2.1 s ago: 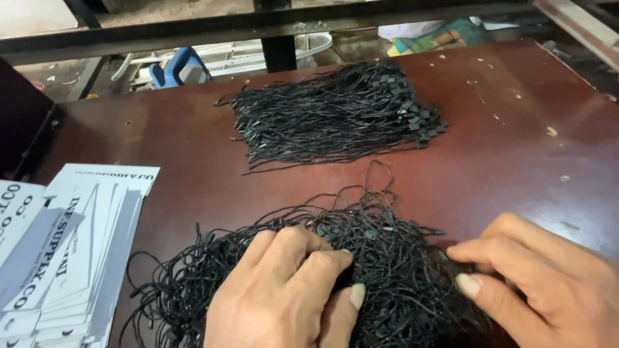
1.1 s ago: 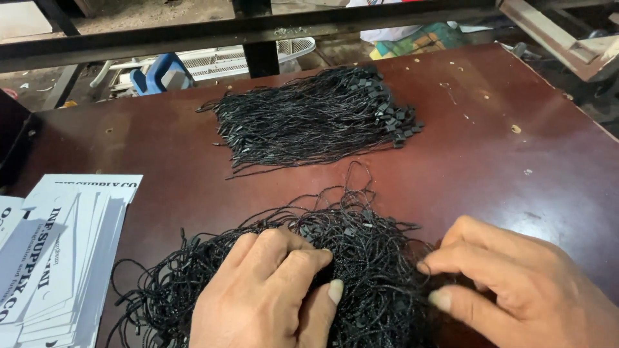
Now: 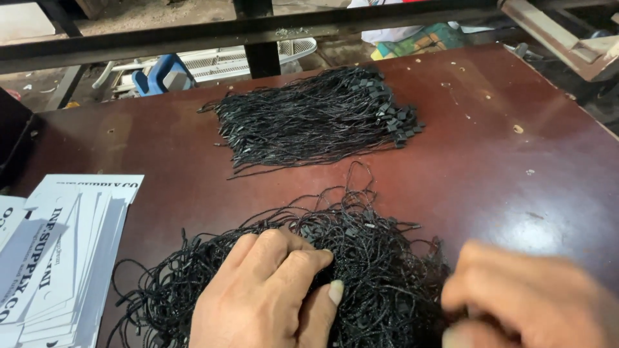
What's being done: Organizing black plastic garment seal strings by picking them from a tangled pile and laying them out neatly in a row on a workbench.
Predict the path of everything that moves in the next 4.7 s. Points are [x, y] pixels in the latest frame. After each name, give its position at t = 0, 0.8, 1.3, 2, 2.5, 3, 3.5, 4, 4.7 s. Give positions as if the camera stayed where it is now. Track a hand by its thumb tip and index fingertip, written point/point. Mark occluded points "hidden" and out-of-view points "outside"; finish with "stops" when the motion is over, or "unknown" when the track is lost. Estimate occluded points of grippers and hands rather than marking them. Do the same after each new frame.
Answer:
black garment seal string: hidden hidden hidden [447, 240] [435, 239] [456, 202] [437, 161] [351, 142] [289, 86]
left hand: [335, 277]/[328, 260] [335, 281]/[327, 260] [336, 282]/[327, 259] [354, 296]/[326, 265] [435, 259]/[424, 163] [454, 208]/[455, 212] [424, 222]/[434, 232] [235, 179]/[244, 203] [213, 72]/[206, 113]
right hand: [436, 303]/[461, 321] [460, 292]/[444, 275] [463, 269]/[452, 255] [466, 233]/[452, 237] [431, 238]/[443, 245] [466, 170]/[461, 171] [505, 66]/[506, 44] [454, 104]/[457, 99] [369, 90]/[361, 93]

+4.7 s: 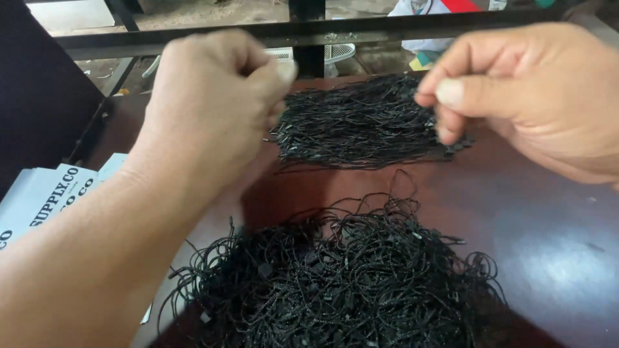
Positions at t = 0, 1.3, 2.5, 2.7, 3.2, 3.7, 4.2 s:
black garment seal string: [356, 87] [367, 102] hidden hidden hidden hidden hidden
black garment seal string: hidden hidden hidden hidden hidden [489, 268] [496, 285]
left hand: [286, 68]/[277, 107] [288, 111]/[287, 123] [363, 261]/[352, 248] stops
right hand: [435, 97]/[425, 99] [450, 92]/[441, 87] [484, 277]/[486, 277] [495, 271]/[505, 283] [471, 289]/[457, 280] [522, 257]/[503, 248] [517, 281]/[491, 282]

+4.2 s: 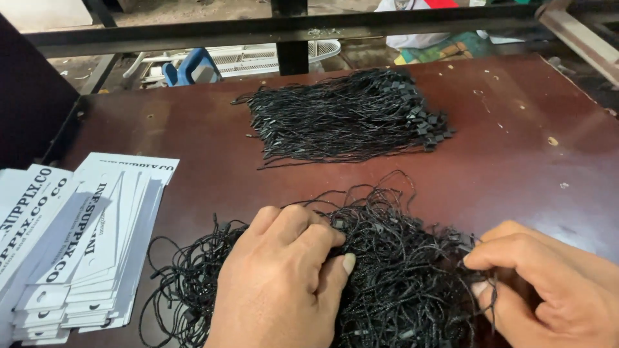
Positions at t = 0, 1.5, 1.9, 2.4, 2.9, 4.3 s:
black garment seal string: [476, 275] [463, 263] [480, 251] [505, 225] [477, 207] [477, 244]
left hand: [348, 255]/[336, 247] [496, 211]/[495, 180] [486, 194]/[466, 178] [403, 230]/[380, 222] [437, 231]/[437, 258] [556, 182]/[507, 164]
right hand: [495, 269]/[470, 272] [467, 247]/[457, 244] [460, 244]/[453, 233] [486, 207]/[482, 188] [500, 193]/[496, 181] [482, 244]/[468, 232]

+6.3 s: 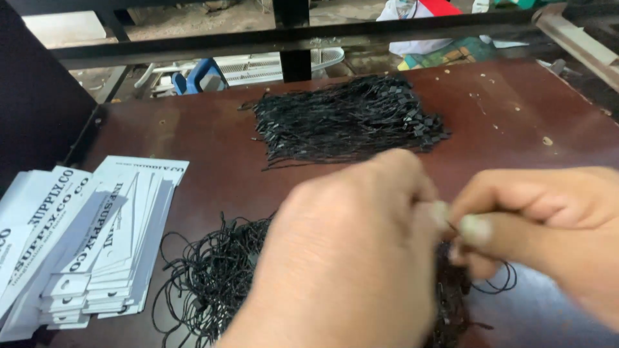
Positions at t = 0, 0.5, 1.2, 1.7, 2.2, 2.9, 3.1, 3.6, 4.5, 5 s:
black garment seal string: [453, 228] [454, 224] [396, 176] [375, 173] [348, 112] [339, 110] [341, 110] hidden hidden hidden
black garment seal string: [499, 284] [498, 293] [500, 261] [500, 261] [500, 261] [500, 261] [500, 261] hidden hidden hidden
left hand: [438, 225]/[422, 245] [449, 227]/[413, 244] [280, 187]/[296, 185] [276, 176]/[274, 189] [248, 133]/[263, 124] [260, 129]/[270, 128] [256, 130]/[269, 128] [358, 247]/[338, 198] [363, 284]/[349, 249] [359, 282]/[348, 248]
right hand: [464, 223]/[450, 211] [460, 238]/[455, 260] [500, 168]/[480, 157] [473, 166]/[468, 161] [441, 102]/[435, 101] [415, 101]/[409, 100] [420, 98]/[412, 93] [460, 235]/[437, 216] [478, 262]/[466, 254] [490, 253]/[473, 248]

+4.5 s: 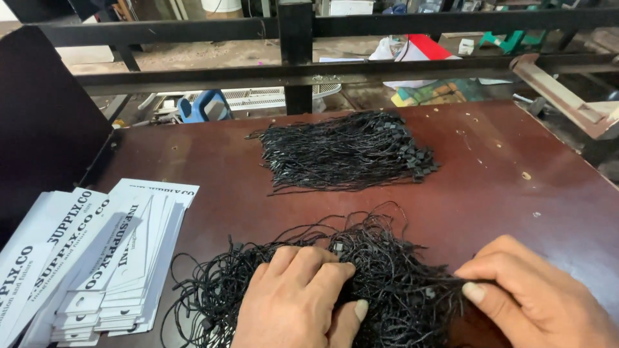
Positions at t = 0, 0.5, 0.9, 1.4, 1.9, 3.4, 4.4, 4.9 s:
black garment seal string: hidden hidden hidden hidden [449, 284] [500, 193] [500, 195] [546, 191]
left hand: [363, 305]/[350, 271] [360, 302]/[349, 270] [360, 307]/[349, 268] [388, 312]/[372, 265] [384, 302]/[367, 253] [370, 300]/[370, 281] [377, 292]/[389, 287] [447, 307]/[417, 314]
right hand: [469, 285]/[458, 277] [480, 276]/[464, 271] [461, 269]/[441, 245] [428, 299]/[440, 296] [468, 273]/[462, 280] [584, 118]/outside [606, 104]/[613, 107] [611, 80]/outside

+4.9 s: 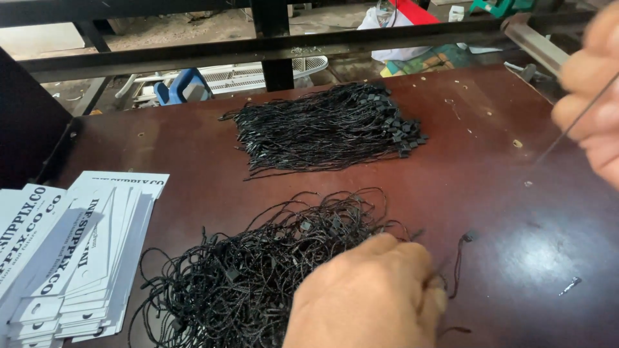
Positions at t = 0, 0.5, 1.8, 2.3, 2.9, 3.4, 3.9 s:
black garment seal string: [540, 160] hidden [471, 158] [441, 205] [346, 145] [335, 102] [327, 116]
left hand: [436, 289]/[405, 299] [368, 285]/[344, 285] [484, 229]/[465, 231] [471, 240]/[404, 153] [235, 171]/[251, 186] [238, 128]/[248, 143] [247, 134]/[253, 143]

